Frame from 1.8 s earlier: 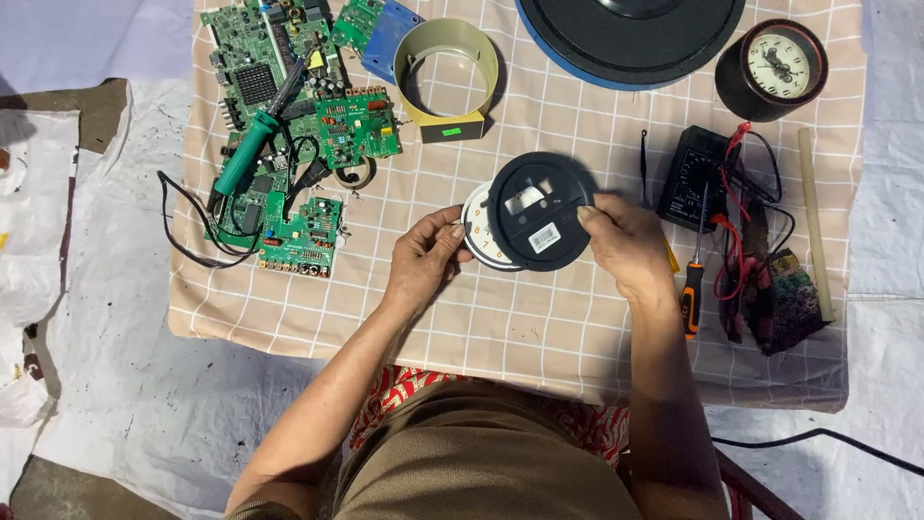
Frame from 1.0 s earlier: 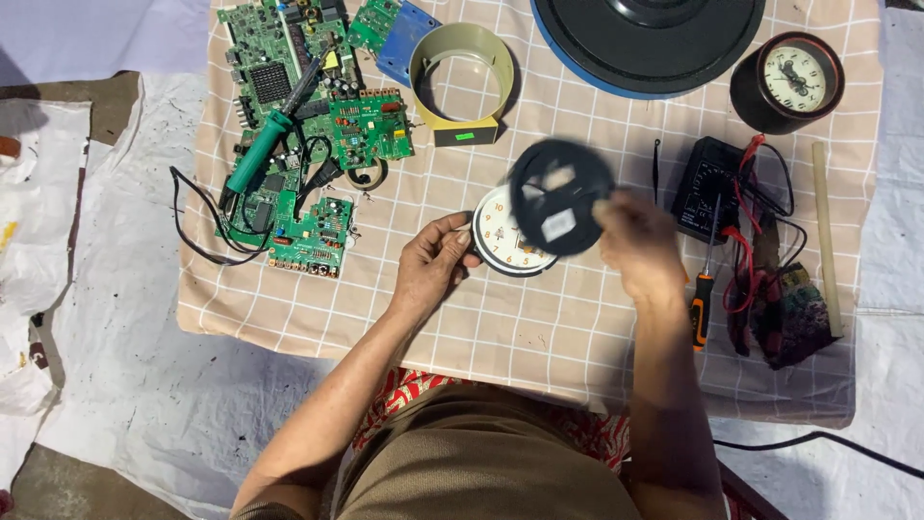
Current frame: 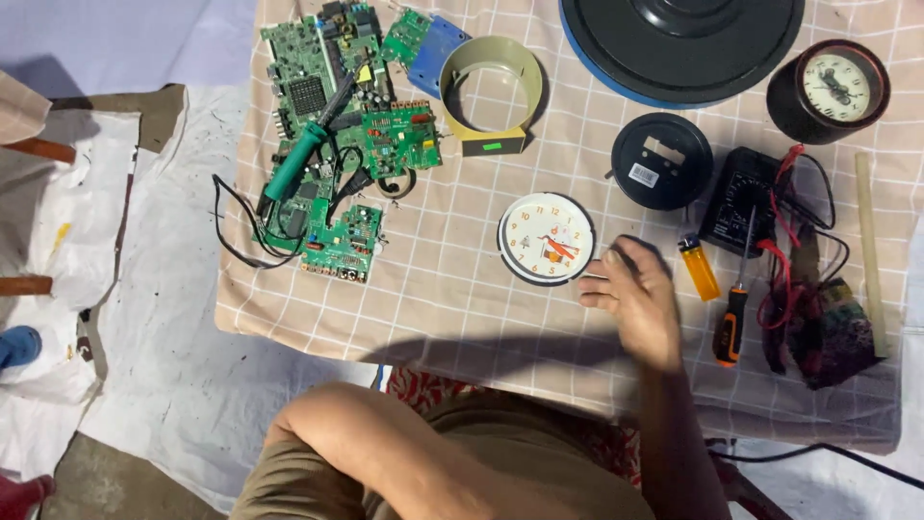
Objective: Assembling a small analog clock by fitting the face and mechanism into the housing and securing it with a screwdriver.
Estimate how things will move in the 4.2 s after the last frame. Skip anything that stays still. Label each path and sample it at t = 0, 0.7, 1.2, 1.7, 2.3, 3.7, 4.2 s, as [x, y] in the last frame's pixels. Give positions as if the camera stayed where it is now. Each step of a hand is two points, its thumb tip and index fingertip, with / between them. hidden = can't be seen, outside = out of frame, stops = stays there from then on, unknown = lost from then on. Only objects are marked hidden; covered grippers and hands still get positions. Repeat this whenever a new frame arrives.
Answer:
white clock dial with black mechanism: [546, 238] [546, 238] [546, 238] [609, 271] [627, 238] [576, 219] [575, 219]
white plastic ring: [547, 234] [559, 233] [603, 248] [668, 287] [712, 263] [643, 231] [623, 211]
olive-yellow round clock housing: [491, 91] [495, 89] [516, 109] [550, 165] [566, 224] stops
left hand: outside/[895, 431] [479, 156]/[473, 117] [501, 166]/[497, 145] [526, 226]/[524, 206] [541, 245]/[535, 220] [534, 217]/[533, 196] [536, 223]/[532, 199]
right hand: [610, 251]/[620, 240] [579, 249]/[586, 235] [588, 261]/[598, 243] [646, 291]/[658, 273] [674, 271]/[690, 250] [621, 235]/[621, 206] [635, 226]/[623, 211]

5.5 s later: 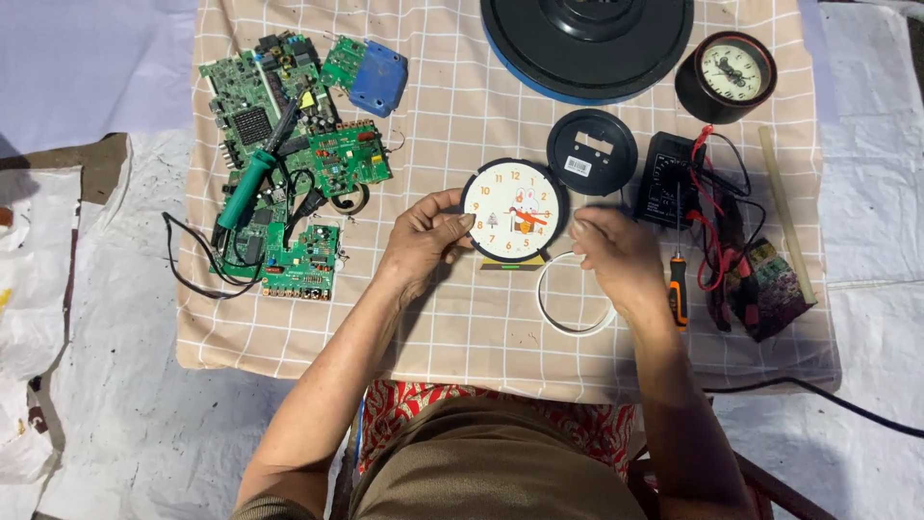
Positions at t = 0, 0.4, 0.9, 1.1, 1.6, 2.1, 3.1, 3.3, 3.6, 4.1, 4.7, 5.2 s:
white clock dial with black mechanism: [511, 211] [520, 212] [527, 211] [529, 212] [542, 207] [560, 207] [557, 219] [553, 222] [545, 216] [534, 213] stops
olive-yellow round clock housing: [513, 221] [513, 221] [513, 221] [513, 221] [515, 216] [506, 216] [502, 242] stops
left hand: [472, 219]/[468, 199] [481, 215]/[479, 194] [465, 209]/[459, 188] [467, 219]/[457, 193] [478, 210]/[464, 199] [472, 223]/[462, 190] [475, 222]/[458, 214] [476, 222]/[459, 211] [476, 223]/[456, 200] [507, 182]/[511, 158] [513, 189]/[512, 178] [505, 195]/[503, 185]
right hand: [580, 221]/[579, 213] [565, 208]/[568, 197] [569, 206]/[568, 199] [570, 204]/[570, 198] [586, 207]/[587, 205] [604, 214]/[615, 218] [600, 222]/[604, 223] [597, 223]/[602, 224] [589, 219]/[594, 218] [582, 211]/[583, 206] [577, 204]/[577, 193] [575, 221]/[574, 208]

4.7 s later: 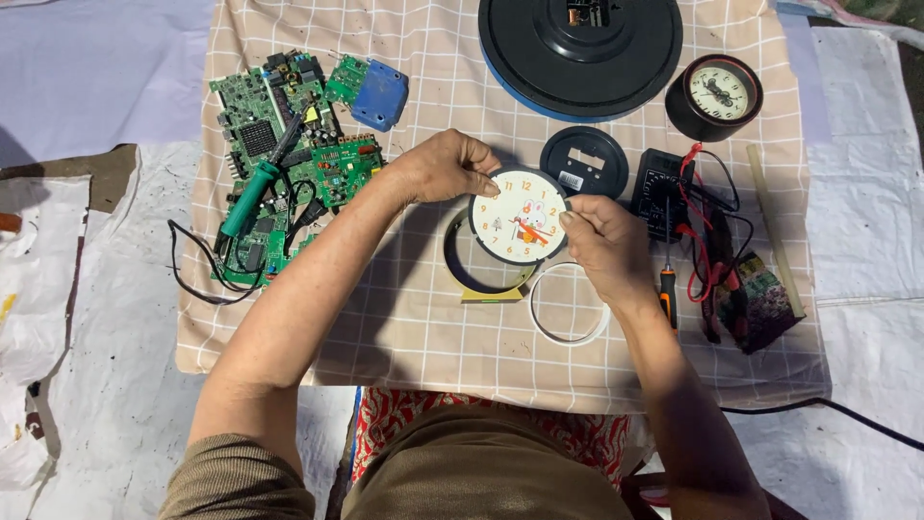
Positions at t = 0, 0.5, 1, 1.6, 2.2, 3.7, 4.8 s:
white clock dial with black mechanism: [518, 215] [518, 217] [517, 232] [496, 243] stops
left hand: [501, 199]/[500, 188] [492, 204]/[490, 194] [474, 240]/[479, 237] [455, 261]/[465, 260] [437, 255]/[426, 233] [445, 259]/[437, 237] [438, 253]/[433, 240]
right hand: [562, 213]/[562, 203] [560, 229]/[559, 217] [567, 226]/[560, 241] [547, 240]/[546, 242] [541, 240]/[540, 240] [500, 254]/[500, 233] [546, 357]/[551, 338]

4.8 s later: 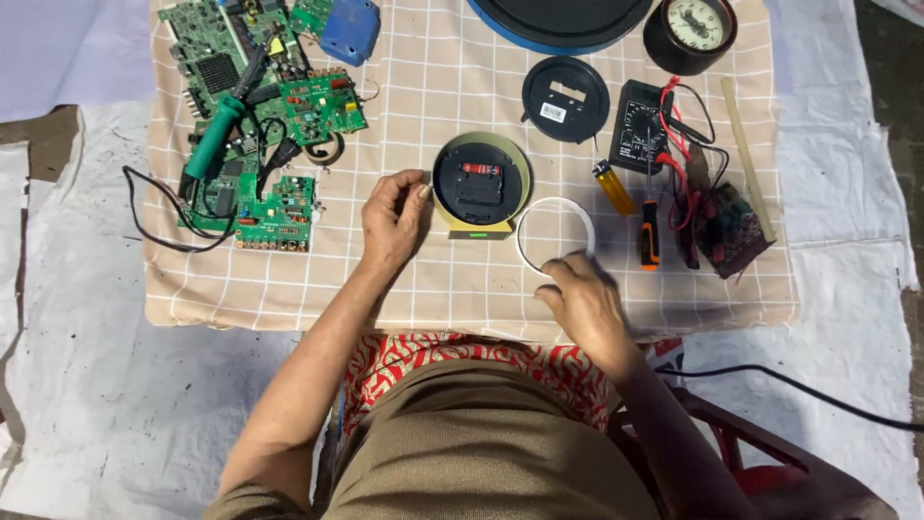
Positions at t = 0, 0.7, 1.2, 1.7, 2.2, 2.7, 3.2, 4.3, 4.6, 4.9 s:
white clock dial with black mechanism: [478, 183] [478, 183] [478, 183] [478, 183] [478, 183] [484, 179] [484, 182] [490, 164] [488, 146] [480, 133]
white plastic ring: [556, 235] [488, 187] [484, 181] [505, 167] [573, 188] [570, 196] [571, 194] [575, 193] [583, 190] [580, 163]
left hand: [426, 185]/[420, 171] [426, 187]/[423, 176] [428, 188]/[424, 177] [429, 186]/[426, 174] [443, 177]/[439, 163] [480, 212]/[492, 159] [473, 203]/[494, 155] [476, 187]/[501, 126] [473, 175]/[490, 102] [461, 159]/[462, 90]
right hand: [538, 289]/[541, 270] [506, 230]/[503, 224] [495, 216]/[490, 216] [519, 208]/[516, 206] [582, 221]/[578, 219] [575, 233]/[572, 230] [574, 232]/[571, 231] [582, 227]/[579, 224] [593, 224]/[591, 221] [586, 210]/[591, 202]

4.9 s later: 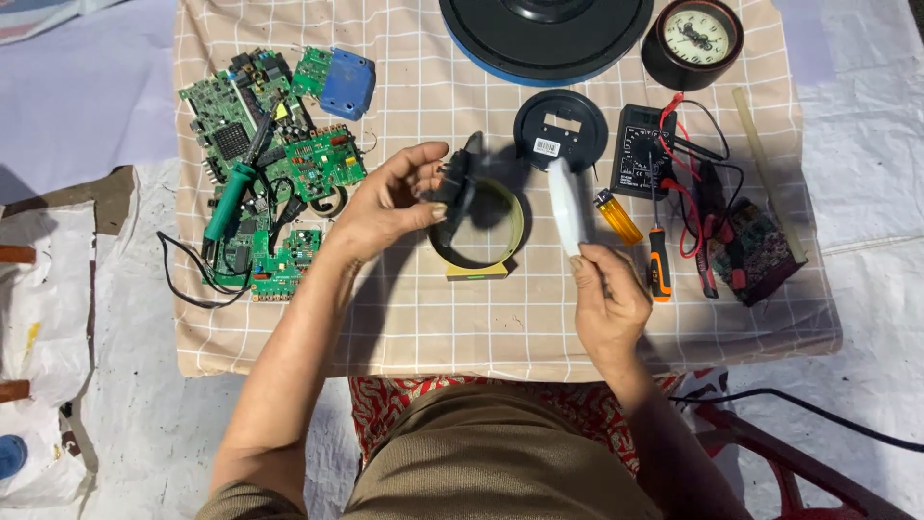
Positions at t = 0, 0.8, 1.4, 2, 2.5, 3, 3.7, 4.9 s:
white clock dial with black mechanism: [462, 188] [448, 191] [448, 187] [351, 182] [337, 188] [348, 190] [362, 190] [454, 199]
white plastic ring: [567, 208] [452, 174] [437, 184] [476, 204] [462, 219] [464, 221] [464, 223] [474, 226]
left hand: [443, 216]/[441, 149] [433, 210]/[443, 185] [430, 207]/[441, 184] [346, 205]/[347, 182] [329, 212]/[328, 190] [341, 211]/[341, 188] [352, 215]/[354, 194] [445, 223]/[445, 166]
right hand: [574, 257]/[578, 249] [478, 236]/[470, 235] [471, 240]/[459, 237] [506, 245]/[499, 240] [489, 256]/[483, 258] [489, 255]/[482, 258] [498, 240]/[499, 235] [567, 220]/[565, 203]

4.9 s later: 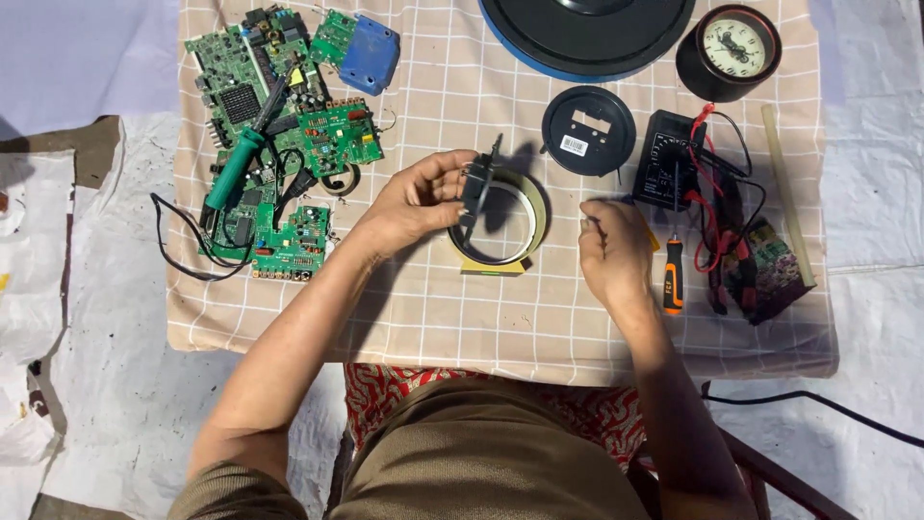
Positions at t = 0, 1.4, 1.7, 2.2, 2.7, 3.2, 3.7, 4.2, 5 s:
black round back cover with barcode: [589, 130] [589, 130] [589, 130] [580, 121] [579, 122] [557, 169] [493, 211] [484, 208] [478, 209]
white clock dial with black mechanism: [479, 192] [494, 219] [493, 218] [484, 217] [484, 217] [484, 217] hidden hidden hidden
left hand: [468, 216]/[472, 156] [485, 236]/[502, 195] [480, 238]/[499, 194] [432, 259]/[426, 235] [441, 252]/[436, 233] stops
right hand: [586, 223]/[586, 206] [592, 242]/[589, 228] [593, 211]/[593, 195] [566, 171]/[569, 121] [564, 170]/[567, 111] [580, 213]/[565, 157] [501, 288]/[476, 221] [498, 282]/[467, 221] [500, 260]/[479, 202]

